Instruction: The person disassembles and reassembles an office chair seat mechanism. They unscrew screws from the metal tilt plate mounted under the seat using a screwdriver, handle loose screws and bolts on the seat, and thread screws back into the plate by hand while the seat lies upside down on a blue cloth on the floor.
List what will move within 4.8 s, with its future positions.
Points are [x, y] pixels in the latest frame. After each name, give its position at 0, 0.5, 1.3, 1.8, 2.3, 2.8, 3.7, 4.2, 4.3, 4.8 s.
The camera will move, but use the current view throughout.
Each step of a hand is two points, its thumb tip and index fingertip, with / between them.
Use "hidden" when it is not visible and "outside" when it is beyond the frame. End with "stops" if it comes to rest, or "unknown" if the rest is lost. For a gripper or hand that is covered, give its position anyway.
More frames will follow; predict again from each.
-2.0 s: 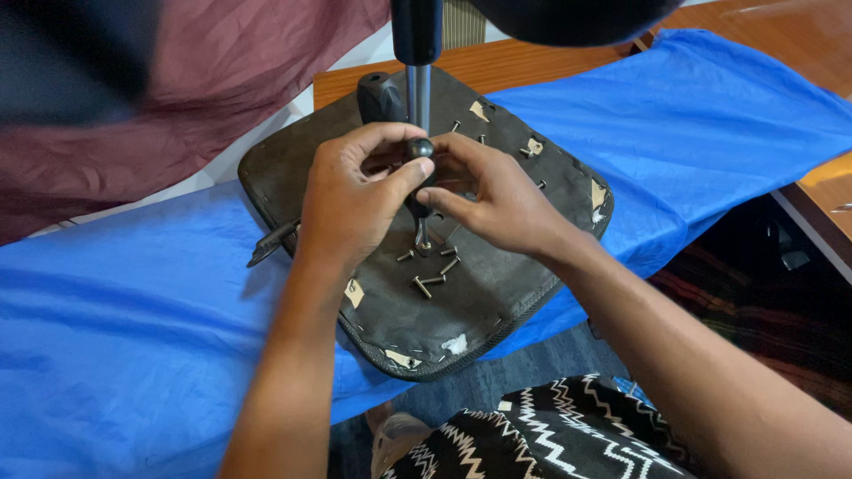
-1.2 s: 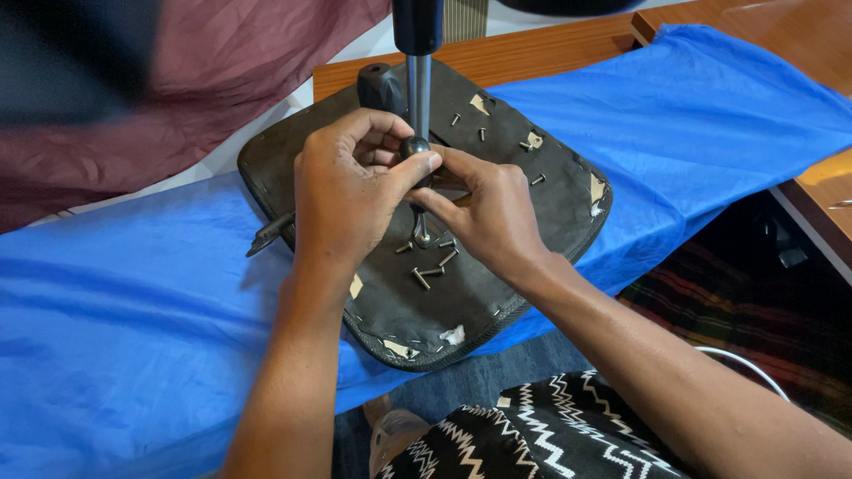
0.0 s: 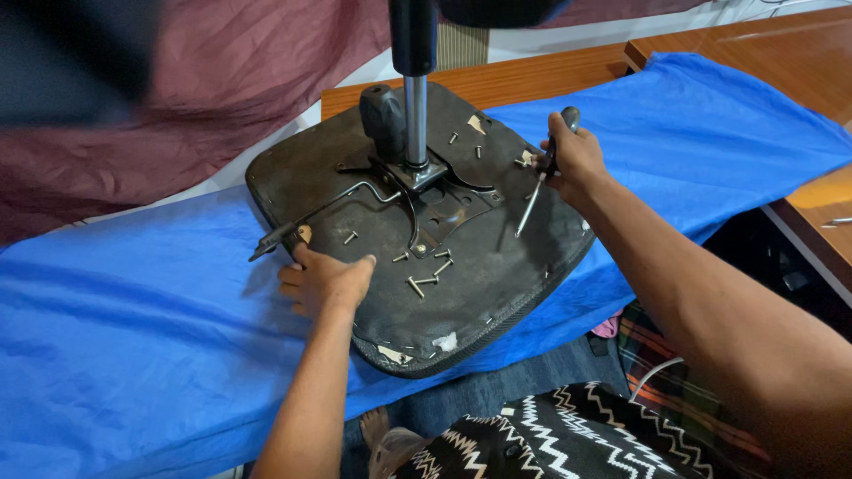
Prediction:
black-handled screwdriver: [546, 168] [557, 188] [558, 233] [555, 252] [520, 223] [477, 227] [505, 192] [501, 192] [506, 190] [510, 179]
short silver screw: [442, 254] [442, 254] [442, 254] [442, 254] [442, 254] [442, 254] [442, 254] [436, 256] [441, 244] [474, 222]
left hand: [370, 264]/[297, 251] [364, 268]/[321, 277] [319, 266]/[301, 256] [303, 264]/[286, 254] [357, 257]/[315, 251] [369, 289]/[355, 285] [386, 281]/[370, 258] [396, 265]/[396, 261] [397, 256]/[395, 251] [440, 233]/[434, 231]
right hand: [553, 114]/[550, 134] [545, 149]/[548, 159] [538, 191]/[538, 207] [526, 213]/[530, 231] [494, 182]/[510, 195] [459, 181]/[466, 191] [501, 148]/[507, 156] [498, 152]/[499, 155] [506, 148]/[507, 154] [504, 144]/[513, 145]

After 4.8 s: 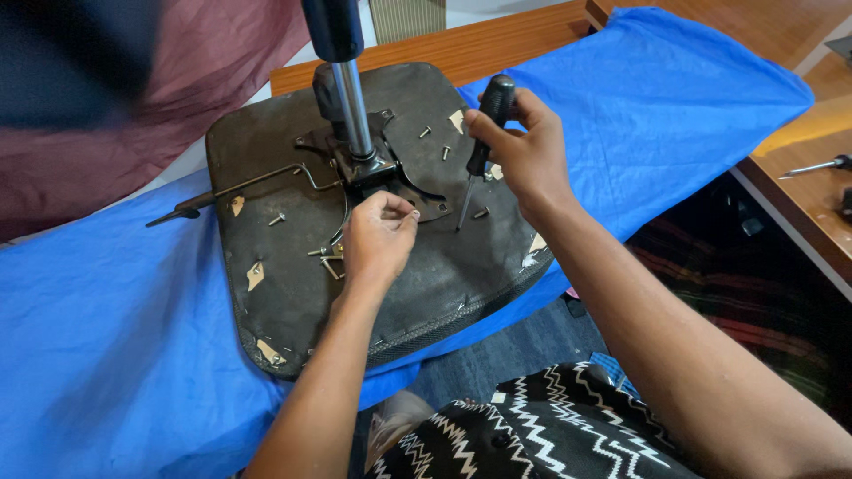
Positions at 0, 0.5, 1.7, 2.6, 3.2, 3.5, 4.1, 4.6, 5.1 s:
black-handled screwdriver: [479, 152] [469, 153] [476, 159] [500, 125] [453, 169] [443, 193] [438, 202] [434, 201] [434, 213]
short silver screw: [410, 213] [418, 224] [431, 220] [469, 204] [459, 206] hidden hidden hidden hidden
left hand: [414, 214]/[408, 213] [425, 222]/[420, 221] [431, 214]/[431, 213] [442, 210]/[441, 206] [440, 214]/[442, 206] [433, 217]/[434, 208] [452, 227]/[439, 219] [444, 223]/[432, 219] [438, 223]/[420, 209]
right hand: [468, 114]/[480, 113] [450, 130]/[465, 120] [463, 144]/[471, 134] [500, 98]/[502, 88] [456, 176]/[457, 159] [448, 214]/[451, 190] [442, 211]/[442, 199] [428, 212]/[441, 199] [447, 218]/[442, 207]

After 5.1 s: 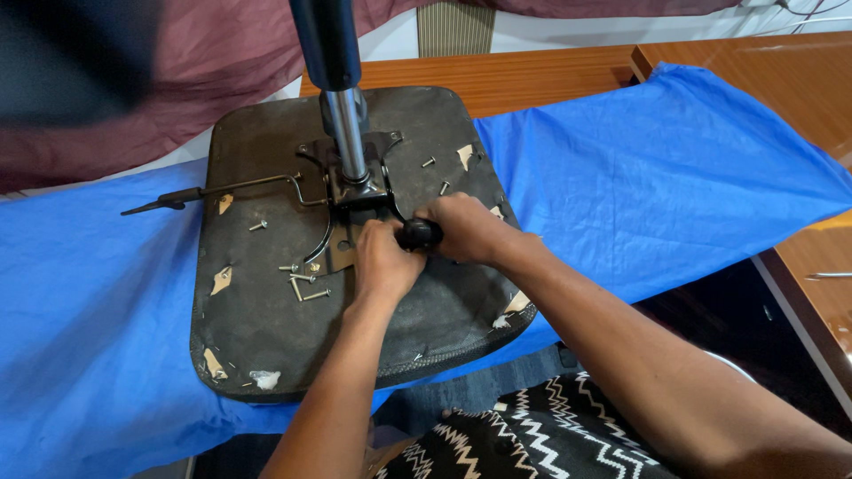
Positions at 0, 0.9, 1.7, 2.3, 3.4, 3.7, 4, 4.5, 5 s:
black-handled screwdriver: [417, 237] [415, 232] [413, 231] [458, 173] [423, 173] stops
left hand: [419, 247]/[405, 230] [420, 249]/[406, 232] [416, 247]/[409, 236] [413, 241]/[416, 223] [426, 234]/[428, 222] [425, 230]/[429, 219] stops
right hand: [428, 244]/[426, 232] [426, 242]/[426, 230] [428, 244]/[428, 231] [428, 170]/[441, 155] [391, 153]/[401, 143] [389, 154]/[402, 146] [390, 152]/[401, 145] [397, 154]/[397, 81] [404, 146]/[390, 114]

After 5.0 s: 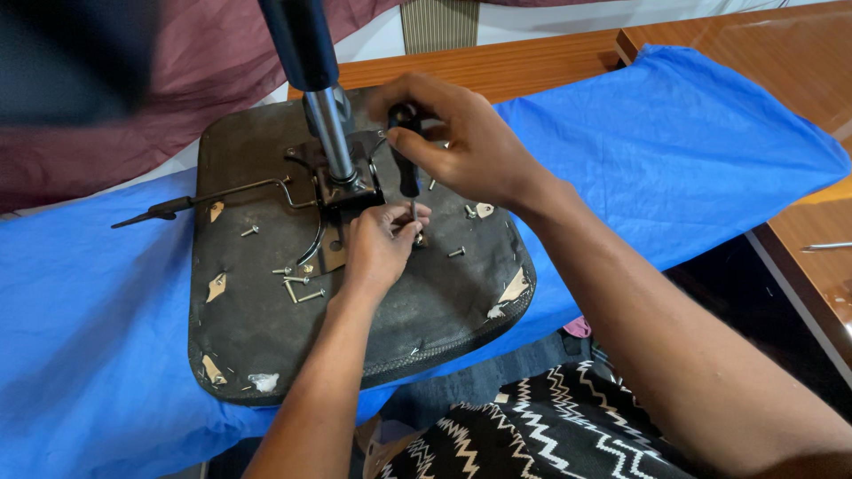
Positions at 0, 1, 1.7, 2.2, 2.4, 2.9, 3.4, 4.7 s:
left hand: [419, 222]/[426, 209] [426, 201]/[408, 190] [424, 196]/[406, 174] [417, 189]/[403, 171] [408, 186]/[397, 160] [416, 188]/[397, 168] [418, 184]/[398, 163] [418, 189]/[405, 167]
right hand: [390, 141]/[373, 110] [382, 145]/[406, 103] [383, 140]/[400, 111] [377, 144]/[404, 94] [382, 151]/[386, 103] [381, 152]/[399, 101] [392, 147]/[397, 96] [382, 143]/[407, 111]

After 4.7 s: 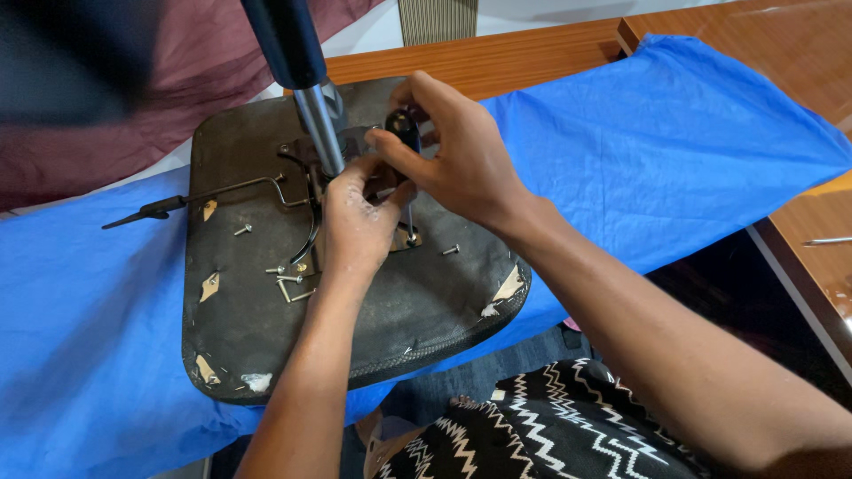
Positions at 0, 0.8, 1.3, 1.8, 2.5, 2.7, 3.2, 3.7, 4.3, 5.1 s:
left hand: [412, 187]/[400, 164] [409, 176]/[386, 152] [422, 183]/[406, 161] [421, 185]/[401, 167] [408, 181]/[396, 156] [415, 192]/[382, 152] [409, 195]/[387, 155] [417, 191]/[403, 163] stops
right hand: [372, 141]/[397, 109] [402, 132]/[392, 83] [395, 145]/[407, 88] [391, 148]/[403, 116] [391, 152]/[366, 120] [381, 160]/[381, 124] [369, 152]/[390, 127] [384, 158]/[388, 124] [383, 146]/[408, 114] [388, 140]/[386, 110]

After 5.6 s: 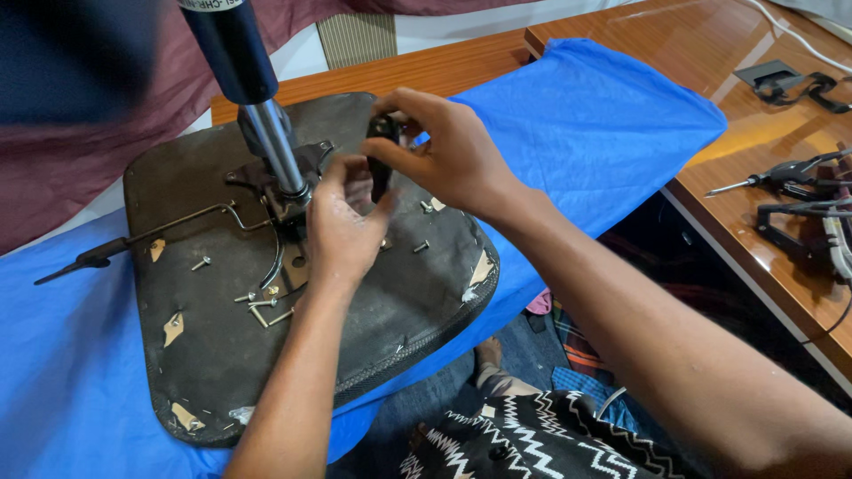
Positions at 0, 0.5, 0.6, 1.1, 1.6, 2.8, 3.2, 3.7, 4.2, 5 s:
short silver screw: [385, 243] [382, 240] [381, 242] [382, 243] [383, 244] hidden hidden hidden hidden [403, 250]
left hand: [398, 191]/[371, 165] [381, 194]/[364, 169] [389, 196]/[362, 171] [396, 192]/[377, 171] [384, 186]/[373, 168] [393, 193]/[370, 172] [396, 197]/[372, 185] [390, 202]/[373, 182] [396, 198]/[366, 183] [400, 195]/[366, 180]
right hand: [368, 148]/[377, 113] [362, 146]/[351, 114] [352, 155]/[367, 119] [359, 156]/[367, 128] [373, 146]/[360, 111] [376, 142]/[358, 119] [371, 152]/[350, 137] [367, 172]/[347, 143] [375, 175]/[346, 155] [377, 175]/[334, 152]

